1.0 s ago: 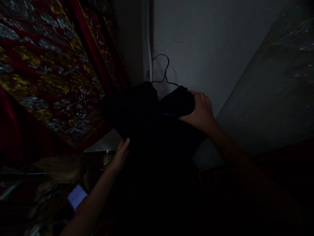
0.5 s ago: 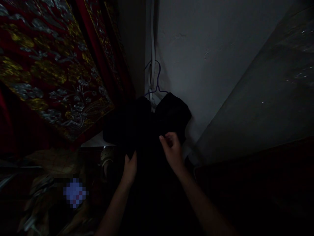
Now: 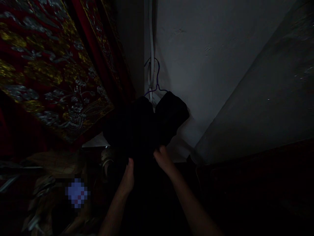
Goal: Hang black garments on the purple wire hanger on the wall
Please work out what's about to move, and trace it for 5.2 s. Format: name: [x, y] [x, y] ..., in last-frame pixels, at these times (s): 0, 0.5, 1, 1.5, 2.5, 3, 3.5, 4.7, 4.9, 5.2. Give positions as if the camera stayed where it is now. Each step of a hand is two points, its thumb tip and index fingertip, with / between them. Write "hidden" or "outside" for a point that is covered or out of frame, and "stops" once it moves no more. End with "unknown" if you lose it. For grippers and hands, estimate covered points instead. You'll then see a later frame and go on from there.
black short-sleeved dress: [147, 157] [152, 157] [154, 157] [155, 159] [156, 159] [155, 161] [145, 164] [152, 180] [149, 177] [152, 177]
right hand: [150, 147]/[152, 154] [155, 159]/[157, 172] [157, 126]/[158, 133] [157, 111]/[157, 120] [159, 110]/[159, 120] [155, 116]/[157, 124] [155, 145]/[156, 153] [163, 106]/[158, 116] [167, 111]/[172, 119] [180, 114]/[185, 121]

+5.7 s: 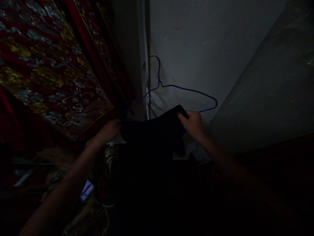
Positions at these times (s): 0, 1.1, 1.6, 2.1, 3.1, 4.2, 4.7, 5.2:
black short-sleeved dress: [152, 172] [146, 174] [162, 162] [153, 161] [135, 183] [159, 158] [155, 150] [159, 154]
purple wire hanger: [161, 97] [157, 99] [153, 95] [153, 94] [126, 149] [146, 94] stops
left hand: [121, 125]/[123, 129] [126, 107]/[133, 99] [127, 104]/[130, 99] [120, 105]/[122, 104] [139, 154]/[145, 149] [152, 148]/[152, 144] [157, 143]/[154, 134] [158, 146]/[160, 142]
right hand: [179, 113]/[185, 120] [174, 122]/[172, 120] unknown

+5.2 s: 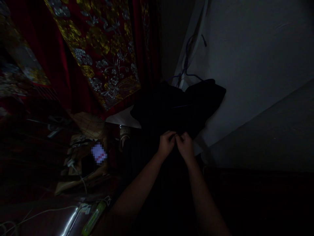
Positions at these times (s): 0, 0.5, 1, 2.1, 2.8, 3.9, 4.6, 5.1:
black short-sleeved dress: [174, 144] [171, 144] [171, 147] [170, 149] [171, 147] [173, 145] [163, 139] [166, 149]
left hand: [174, 136]/[178, 134] [173, 140]/[174, 140] [172, 138]/[174, 139] [169, 141]/[173, 140] [185, 97]/[187, 99] [183, 97]/[181, 102] [139, 81]/[143, 84] [152, 116]/[153, 117]
right hand: [176, 135]/[180, 139] [175, 135]/[175, 137] [173, 134]/[174, 136] [191, 97]/[190, 100] [189, 100]/[192, 104] [181, 104]/[180, 106] [176, 125]/[176, 129] [179, 140]/[178, 142]

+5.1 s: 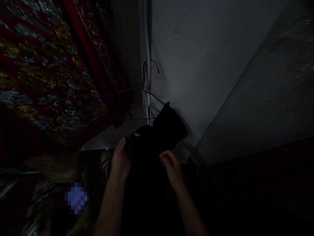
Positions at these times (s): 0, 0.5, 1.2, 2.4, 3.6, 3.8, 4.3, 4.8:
black short-sleeved dress: [150, 170] [159, 166] [177, 159] [143, 165] [148, 176] [151, 174] [155, 170] [150, 164]
purple wire hanger: [141, 99] [141, 99] [141, 99] [141, 99] [150, 104] [151, 105] [147, 101] [145, 95]
left hand: [128, 138]/[129, 138] [154, 136]/[154, 129] [157, 137]/[154, 138] [110, 144]/[107, 150] [123, 108]/[128, 100] [121, 108]/[129, 100] [122, 105]/[126, 103] [112, 103]/[115, 99]

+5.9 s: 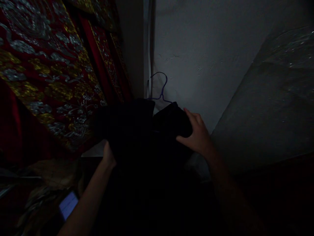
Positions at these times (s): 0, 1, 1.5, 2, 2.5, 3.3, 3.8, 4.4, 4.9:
black short-sleeved dress: [147, 164] [141, 173] [147, 171] [149, 168] [146, 167] [149, 172] [144, 183] [161, 199] [154, 190]
purple wire hanger: [161, 104] [153, 110] stops
left hand: [116, 128]/[127, 128] [138, 162]/[135, 158] [144, 170]/[138, 163] [149, 171]/[150, 171] [153, 168]/[154, 171] [148, 113]/[150, 115] [117, 146]/[117, 146] [155, 160]/[159, 155] [137, 173]/[141, 161]
right hand: [178, 134]/[184, 108] [146, 163]/[146, 169] [154, 168]/[154, 176] [152, 172]/[152, 180] [161, 115]/[159, 120] [155, 128]/[153, 136] [152, 160]/[150, 167] [161, 150]/[154, 149] [162, 127]/[163, 132]

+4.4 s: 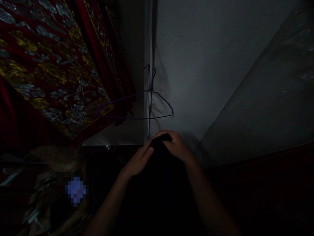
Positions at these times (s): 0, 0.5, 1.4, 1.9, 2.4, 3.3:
black short-sleeved dress: [159, 184] [153, 176] [149, 164] [154, 158] [155, 156] [128, 173]
purple wire hanger: [147, 102] [147, 102] [153, 97] [152, 96] [152, 94] hidden
left hand: [155, 148]/[159, 144] [137, 160]/[140, 149] [124, 102]/[130, 101] [125, 101]/[129, 95] [127, 103]/[134, 93] unknown
right hand: [161, 139]/[154, 138] [163, 116]/[163, 122] [190, 114]/[192, 100] unknown

